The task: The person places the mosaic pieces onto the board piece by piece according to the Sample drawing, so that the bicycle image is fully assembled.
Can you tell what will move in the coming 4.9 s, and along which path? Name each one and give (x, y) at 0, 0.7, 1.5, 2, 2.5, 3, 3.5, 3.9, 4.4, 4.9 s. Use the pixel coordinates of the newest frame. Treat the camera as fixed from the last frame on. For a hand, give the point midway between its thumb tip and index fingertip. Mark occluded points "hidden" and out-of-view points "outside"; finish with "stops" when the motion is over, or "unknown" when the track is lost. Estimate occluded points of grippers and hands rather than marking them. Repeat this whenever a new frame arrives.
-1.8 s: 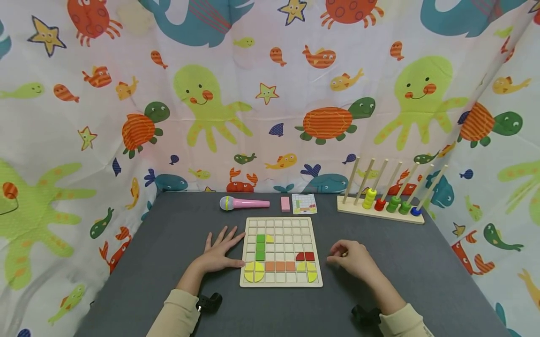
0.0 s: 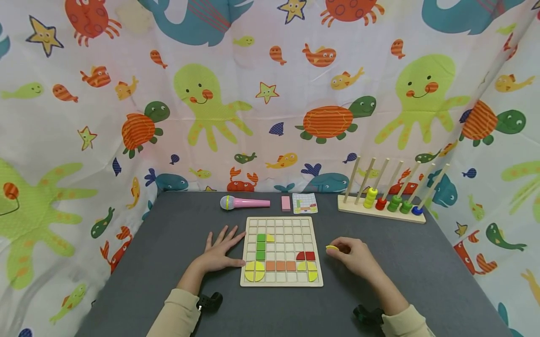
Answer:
yellow quarter-circle mosaic piece: (332, 248) (314, 256) (302, 275) stops
small blue mosaic piece: (357, 251) (357, 251) (357, 251) (357, 251) (357, 251) (357, 250) (357, 250) (346, 248) (334, 247) (304, 258)
right hand: (329, 248) (314, 253) (303, 272) (307, 270) (320, 254) (341, 247) (354, 249) (355, 252) (335, 249) (307, 256)

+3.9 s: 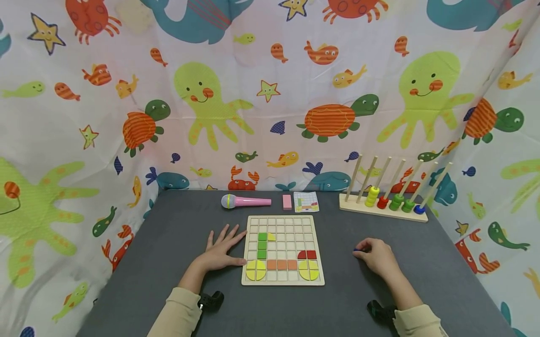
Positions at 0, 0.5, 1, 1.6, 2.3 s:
small blue mosaic piece: (348, 247) (335, 246) (306, 257) (285, 271) (282, 272)
right hand: (356, 251) (336, 248) (309, 255) (288, 269) (286, 271)

